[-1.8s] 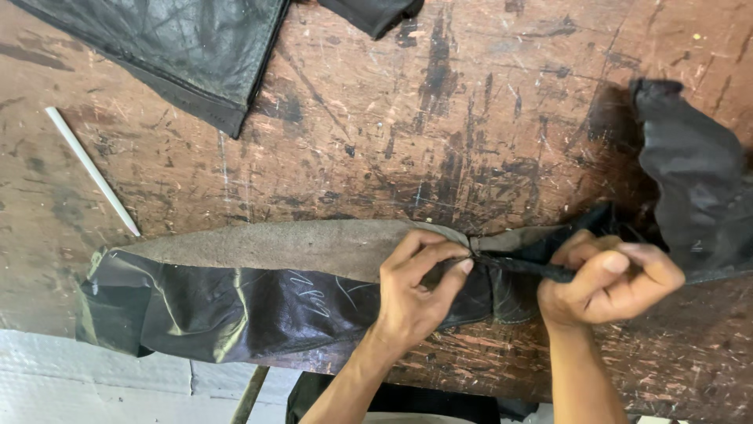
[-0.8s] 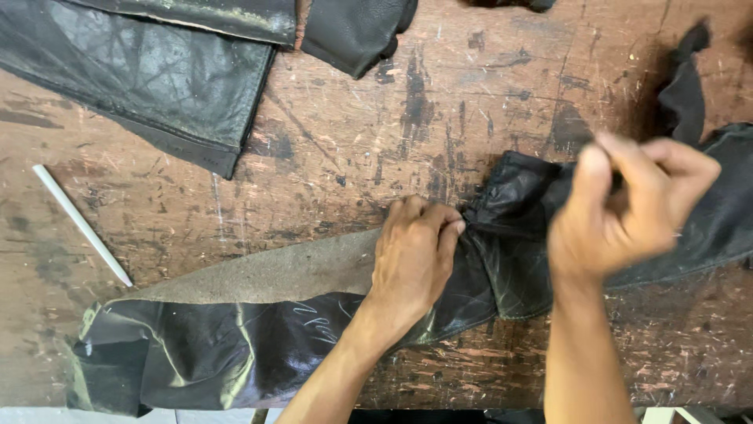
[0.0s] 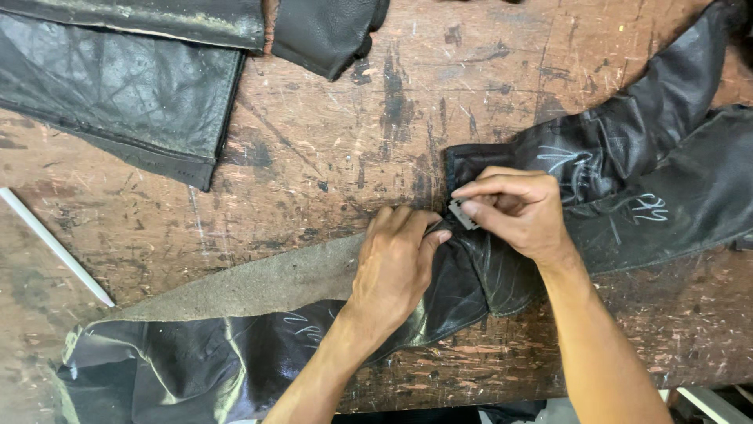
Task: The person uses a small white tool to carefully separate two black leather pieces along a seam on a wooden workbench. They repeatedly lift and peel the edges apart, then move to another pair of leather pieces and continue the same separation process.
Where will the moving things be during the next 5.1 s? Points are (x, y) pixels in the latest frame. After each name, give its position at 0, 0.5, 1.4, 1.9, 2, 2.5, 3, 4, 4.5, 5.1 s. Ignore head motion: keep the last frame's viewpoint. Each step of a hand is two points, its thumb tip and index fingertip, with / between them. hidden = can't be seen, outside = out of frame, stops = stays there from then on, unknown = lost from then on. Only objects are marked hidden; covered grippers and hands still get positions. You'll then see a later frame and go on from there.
small razor blade: (464, 214) (458, 230) (464, 231) (460, 227) (460, 226) (461, 226) (464, 220) (469, 207) (465, 212) (470, 217)
left hand: (445, 235)/(435, 221) (445, 246)/(438, 238) (446, 246)/(441, 239) (445, 245)/(439, 237) (443, 244)/(438, 237) (440, 246)/(437, 238) (458, 232)/(436, 222) (452, 233)/(444, 221) (448, 235)/(440, 227) (442, 241)/(434, 227)
right hand: (467, 208)/(462, 193) (465, 229)/(462, 214) (474, 228)/(474, 216) (470, 225)/(472, 214) (470, 225)/(471, 213) (471, 223)/(474, 214) (496, 184)/(504, 167) (480, 209)/(482, 203) (473, 213)/(473, 207) (479, 216)/(483, 211)

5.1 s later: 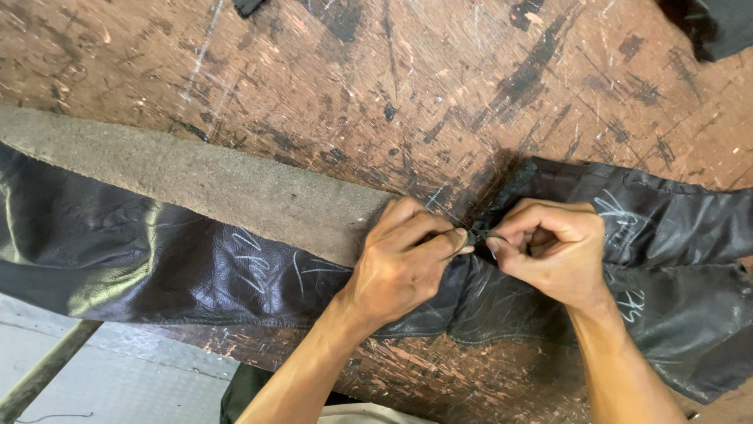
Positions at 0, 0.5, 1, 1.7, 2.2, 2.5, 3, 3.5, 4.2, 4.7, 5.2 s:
small razor blade: (484, 237) (483, 238) (486, 238) (482, 241) (507, 228) (506, 235) (490, 239) (491, 246) (491, 252) (488, 247) (548, 273)
left hand: (456, 248)/(463, 232) (459, 247)/(460, 238) (456, 254)/(458, 243) (459, 266)/(456, 248) (458, 258)/(466, 232) (477, 247)/(480, 217) (468, 254)/(472, 234) (468, 257)/(471, 240) (451, 263)/(460, 251) (449, 270)/(459, 260) (475, 269)/(478, 240)
right hand: (492, 241)/(501, 239) (490, 239)/(493, 233) (490, 238)/(495, 230) (487, 243)/(491, 237) (510, 229)/(522, 223) (513, 238)/(521, 231) (495, 239)/(499, 234) (493, 247)/(498, 240) (493, 252)/(499, 246) (491, 250)/(496, 240) (555, 276)/(567, 277)

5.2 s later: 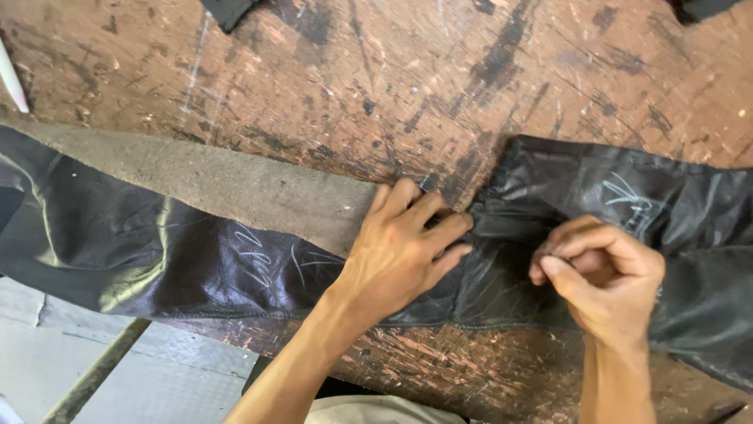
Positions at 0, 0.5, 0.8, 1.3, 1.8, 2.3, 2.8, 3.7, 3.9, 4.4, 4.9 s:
small razor blade: (541, 254) (522, 246) (512, 241) (496, 234) (490, 237) (481, 243) (480, 245) (475, 251) (477, 253) (475, 254) (481, 255)
left hand: (464, 253)/(464, 223) (467, 251)/(468, 220) (463, 246)/(466, 229) (461, 247)/(461, 232) (454, 250)/(459, 235) (443, 252)/(457, 238) (439, 255)/(452, 243) (430, 262)/(444, 254) (426, 264)/(442, 257) (432, 277)/(439, 266) (422, 285)/(426, 269)
right hand: (549, 257)/(561, 257) (532, 273)/(539, 259) (523, 272)/(526, 258) (504, 239)/(510, 218) (497, 237)/(503, 227) (484, 243)/(492, 238) (483, 246)/(490, 240) (479, 252)/(484, 245) (479, 256)/(486, 248) (479, 256)/(483, 248) (491, 258)/(498, 251)

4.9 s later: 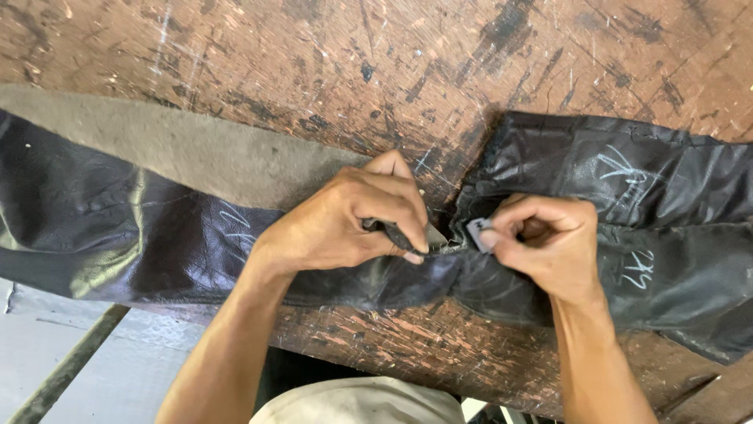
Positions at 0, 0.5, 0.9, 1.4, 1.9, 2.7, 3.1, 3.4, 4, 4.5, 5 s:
small razor blade: (479, 233) (566, 192) (502, 225) (487, 225) (487, 228) (482, 237) (495, 230) (479, 244) (473, 243) (465, 244) (472, 251)
tapered black leather piece with grey underside: (205, 203) (218, 192) (231, 182) (229, 183) (233, 183) (231, 186) (226, 188) (223, 188) (225, 190) (244, 200) (226, 196)
left hand: (421, 264)/(426, 248) (520, 306)/(535, 279) (461, 233)/(480, 211) (455, 235)/(471, 211) (448, 246)/(466, 223) (436, 252)/(451, 234) (429, 259)/(460, 227) (453, 251)/(458, 227) (455, 260)/(449, 239) (448, 268)/(442, 247) (459, 266)/(460, 236)
right hand: (489, 236)/(496, 229) (573, 190)/(582, 196) (507, 226)/(516, 218) (491, 225)/(500, 221) (490, 228)/(498, 223) (483, 238)/(492, 234) (500, 233)/(510, 224) (483, 247)/(492, 240) (474, 244)/(483, 238) (468, 249)/(478, 244) (477, 252)/(485, 246)

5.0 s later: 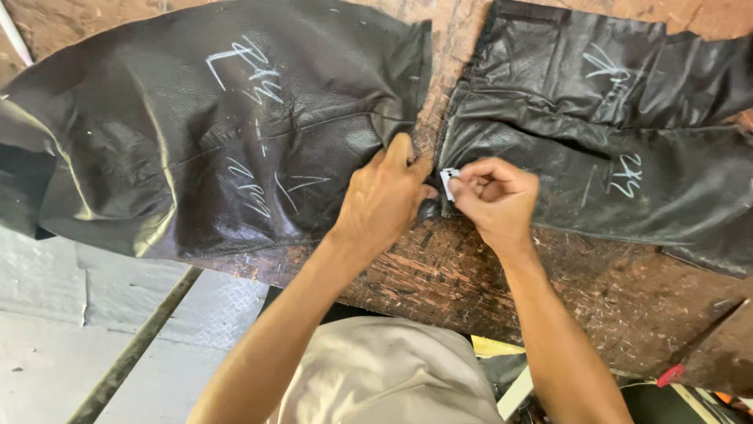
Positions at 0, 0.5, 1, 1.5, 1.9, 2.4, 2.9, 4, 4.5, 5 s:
small razor blade: (449, 181) (443, 183) (443, 186) (439, 188) (435, 194) (438, 188) (445, 199) (434, 208) (432, 213) (429, 215)
left hand: (434, 190)/(430, 162) (426, 193)/(417, 180) (423, 200)/(415, 184) (420, 210)/(413, 189) (417, 214)/(410, 190) (409, 204)/(404, 188) (411, 216)/(413, 191) (420, 219)/(417, 214) (417, 221)/(413, 214) (417, 222)/(404, 217)
right hand: (454, 182)/(460, 174) (445, 183)/(449, 176) (444, 185)/(450, 181) (440, 188)/(446, 181) (439, 193)/(444, 187) (443, 190)/(448, 185) (447, 197)/(455, 197) (438, 206)/(443, 203) (434, 211)/(441, 206) (431, 209)/(437, 205)

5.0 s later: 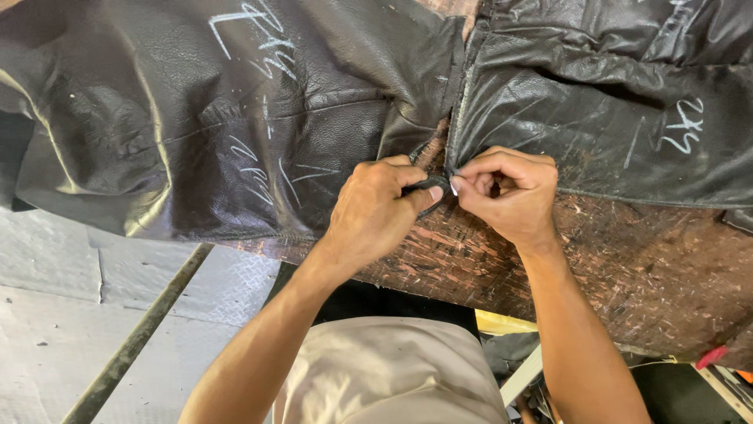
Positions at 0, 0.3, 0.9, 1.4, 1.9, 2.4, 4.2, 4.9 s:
small razor blade: (453, 184) (468, 173) (530, 176) (440, 84) (449, 56) (359, 83) hidden hidden
tapered black leather piece with grey underside: (224, 124) (50, 114) (211, 92) (240, 96) (188, 69) (170, 45) (309, 22) (303, 29)
left hand: (441, 190)/(425, 187) (284, 170)/(277, 163) (302, 176)/(298, 125) (51, 100)/(10, 59) outside outside outside outside
right hand: (455, 177)/(462, 172) (477, 172)/(485, 169) (537, 184)/(542, 174) (448, 90)/(452, 76) (452, 54)/(467, 45) (359, 64)/(369, 59) (304, 93)/(326, 92) (303, 93)/(323, 82)

